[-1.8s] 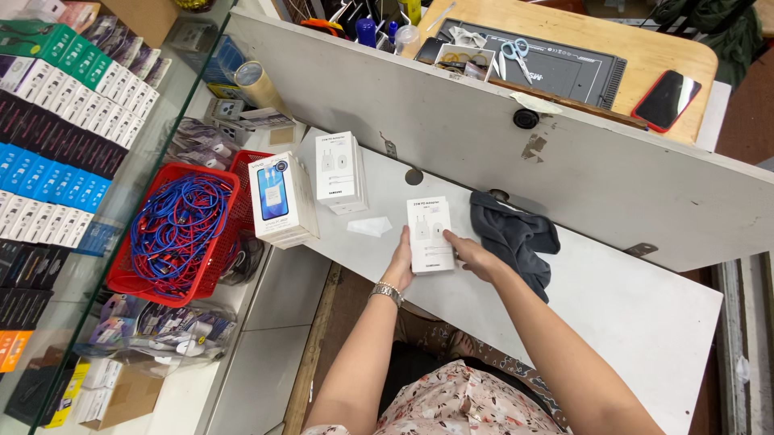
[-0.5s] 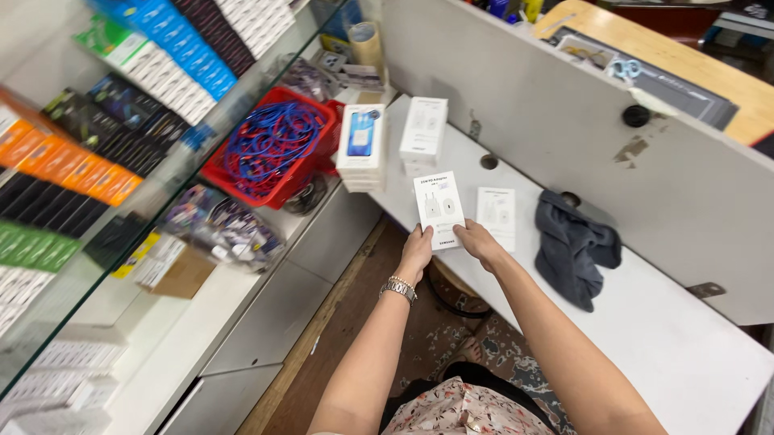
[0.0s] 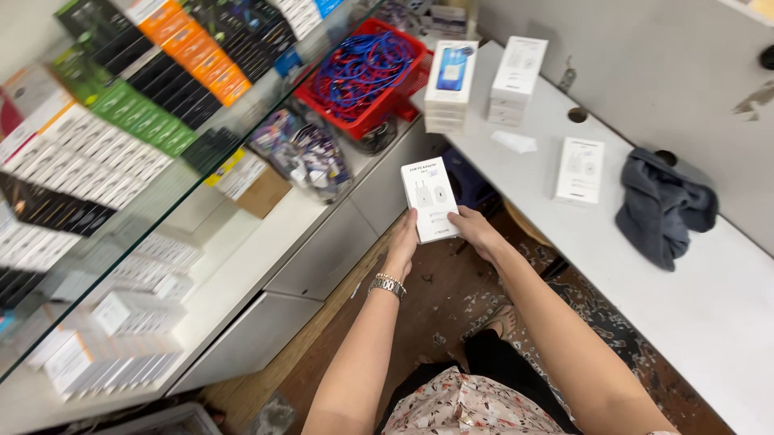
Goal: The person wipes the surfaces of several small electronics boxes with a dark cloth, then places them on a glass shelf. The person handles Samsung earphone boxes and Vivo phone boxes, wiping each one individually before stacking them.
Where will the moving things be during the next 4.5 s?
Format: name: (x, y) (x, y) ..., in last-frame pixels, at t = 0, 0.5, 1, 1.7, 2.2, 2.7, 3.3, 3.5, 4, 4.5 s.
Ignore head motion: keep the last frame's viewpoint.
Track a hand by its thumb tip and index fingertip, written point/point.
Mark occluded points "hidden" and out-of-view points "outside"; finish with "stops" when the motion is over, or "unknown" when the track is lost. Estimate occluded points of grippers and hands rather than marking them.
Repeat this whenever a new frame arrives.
stack of white Samsung boxes: (429, 201) (398, 197) (390, 199) (288, 253) (246, 254) (229, 245) (214, 231) (210, 228) (192, 221) (192, 221)
left hand: (413, 211)/(414, 211) (383, 225)/(371, 210) (375, 215)/(369, 212) (292, 264)/(293, 265) (260, 271)/(261, 266) (242, 259)/(246, 255) (229, 248)/(226, 253) (227, 245)/(227, 246) (232, 252)/(231, 252) (249, 231)/(254, 226)
right hand: (450, 214)/(447, 212) (440, 203)/(424, 198) (422, 198)/(410, 196) (328, 247)/(325, 243) (278, 253)/(282, 249) (258, 242)/(265, 230) (244, 233)/(249, 222) (242, 229)/(247, 218) (240, 238)/(249, 227) (263, 217)/(262, 219)

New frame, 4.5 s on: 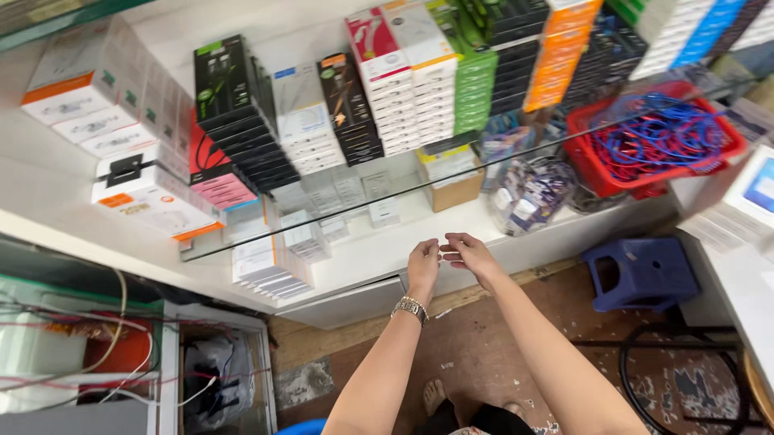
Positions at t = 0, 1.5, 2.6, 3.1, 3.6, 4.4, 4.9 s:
left hand: (435, 245)/(437, 241) outside outside outside outside outside outside
right hand: (454, 240)/(446, 238) outside outside outside outside outside outside

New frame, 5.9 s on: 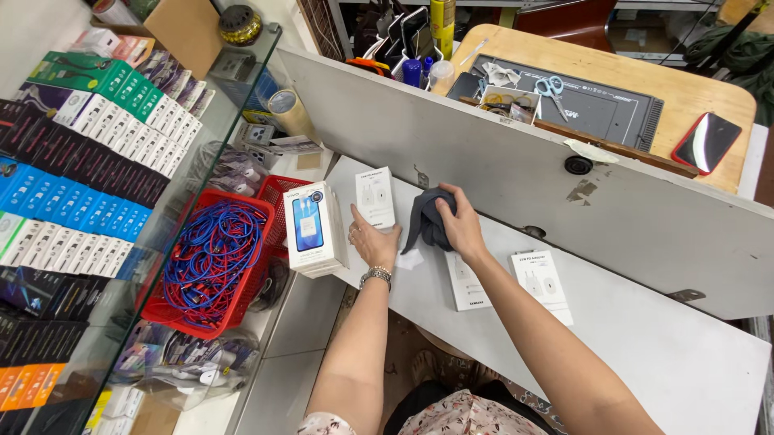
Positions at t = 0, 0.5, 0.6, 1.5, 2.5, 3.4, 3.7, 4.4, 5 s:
white Samsung box: (375, 198) (420, 200) (411, 218) (453, 244) (430, 233) (470, 275) stops
white Samsung box: hidden (375, 205) (375, 205) (375, 205) (375, 205) (375, 205) (375, 205) (375, 205) (389, 192)
dark gray cloth: (429, 217) (454, 214) (452, 221) (465, 199) (495, 208) (474, 195) (465, 189) (474, 184) (426, 198)
white paper scrap: (410, 259) (410, 259) (410, 259) (410, 259) hidden (411, 254) (426, 255) (501, 264) (501, 264)
left hand: (398, 227)/(348, 205) (407, 228)/(376, 219) (385, 221)/(390, 215) (439, 238)/(422, 230) (408, 221)/(408, 217) (417, 264)/(410, 257) (426, 249)/(421, 252) (423, 218)/(412, 213) (413, 214)/(362, 204)
right hand: (440, 199)/(443, 186) (439, 216)/(451, 188) (438, 225)/(443, 201) (460, 210)/(468, 182) (503, 197)/(513, 180) (489, 182)/(497, 170) (477, 177)/(484, 165) (487, 173)/(491, 159) (431, 188)/(431, 180)

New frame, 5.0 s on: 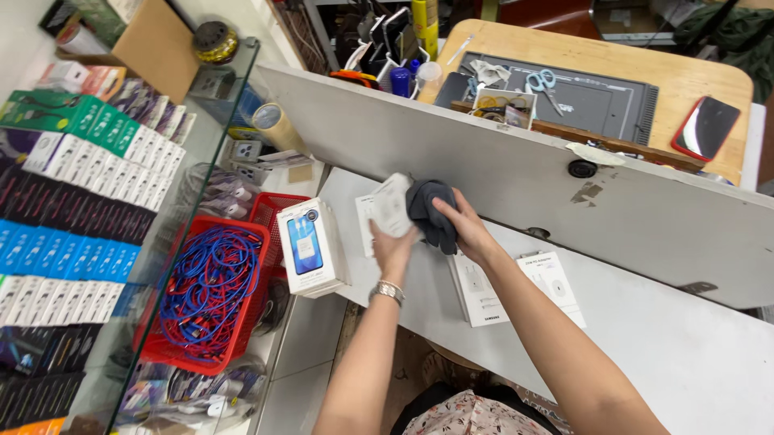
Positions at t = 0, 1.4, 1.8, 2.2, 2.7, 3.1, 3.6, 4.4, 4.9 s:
white Samsung box: (392, 205) (398, 269) (383, 280) (419, 292) (428, 302) stops
white Samsung box: (368, 227) (368, 227) (368, 227) (368, 227) (368, 227) (373, 213) (378, 229) (402, 278) (398, 299)
dark gray cloth: (432, 211) (419, 237) (409, 255) (439, 213) (442, 204) (428, 219) (421, 217) (418, 223) (391, 232)
left hand: (419, 226)/(365, 219) (413, 280)/(393, 252) (371, 270)/(369, 256) (410, 278)/(392, 273) (400, 248)/(364, 244) (404, 237)/(367, 240) (360, 221)/(377, 215) (411, 259)/(388, 237) (361, 259)/(362, 243)
right hand: (437, 202)/(435, 191) (406, 234)/(411, 218) (394, 277)/(399, 244) (436, 209)/(445, 180) (441, 197)/(452, 175) (422, 207)/(440, 187) (403, 221)/(408, 201) (411, 207)/(406, 196) (390, 227)/(393, 206)

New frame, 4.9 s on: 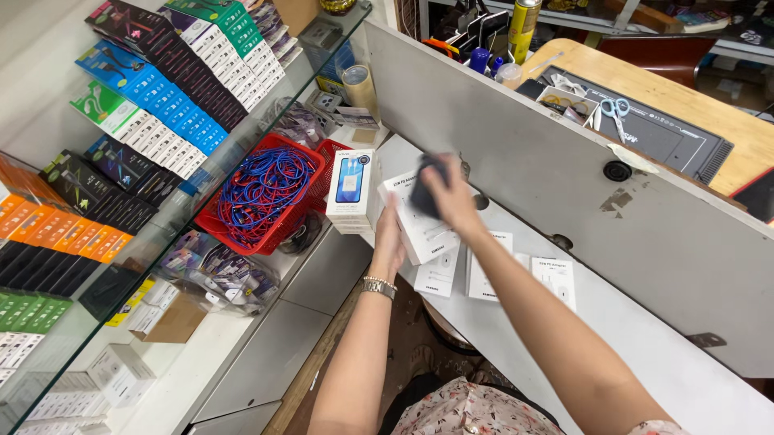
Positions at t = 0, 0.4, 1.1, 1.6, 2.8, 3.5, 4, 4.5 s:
white Samsung box: (438, 271) (438, 271) (438, 271) (438, 271) (430, 293) (323, 368) (230, 433) outside
white Samsung box: (418, 219) (418, 213) (417, 216) (441, 257) (428, 256) (284, 349) (175, 430) (115, 432)
left hand: (396, 197)/(401, 190) (392, 192)/(403, 190) (408, 204)/(396, 205) (429, 258)/(427, 249) (418, 269)/(419, 271) (289, 358)/(299, 356) outside/(198, 433) outside/(140, 433)
right hand: (429, 173)/(437, 161) (426, 179)/(430, 160) (452, 196)/(458, 195) (453, 274)/(461, 259) (444, 275)/(445, 276) (317, 334)/(322, 329) (223, 397)/(232, 391) (165, 403)/(181, 395)

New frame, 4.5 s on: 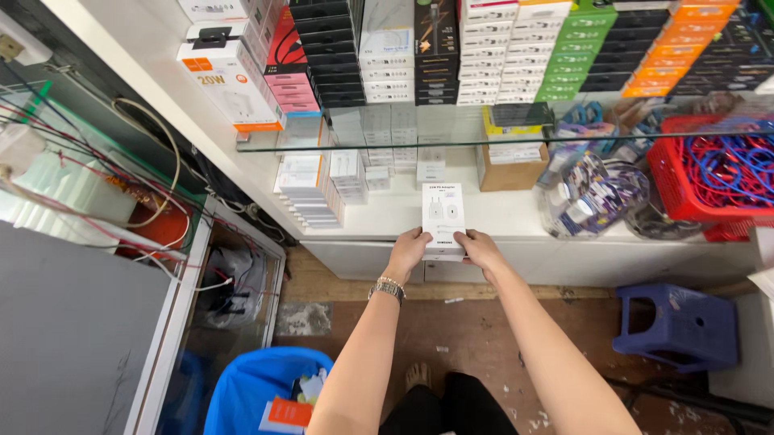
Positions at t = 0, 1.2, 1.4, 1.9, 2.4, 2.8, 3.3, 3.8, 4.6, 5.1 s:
white Samsung box: (444, 256) (424, 196) (426, 193) (427, 188) hidden hidden hidden hidden hidden hidden
white Samsung box: (443, 217) (425, 168) (426, 166) (426, 156) (426, 156) (426, 156) (426, 156) (426, 156) hidden hidden
left hand: (428, 235)/(430, 231) (416, 184)/(410, 177) (417, 186)/(411, 181) (428, 197)/(407, 195) (435, 207)/(433, 194) (478, 204)/(480, 185) (611, 269)/(627, 248) outside outside outside
right hand: (456, 233)/(456, 237) (436, 183)/(448, 174) (436, 185)/(449, 171) (442, 183)/(447, 183) (454, 180)/(450, 180) (492, 184)/(485, 180) (632, 246)/(623, 239) outside outside outside

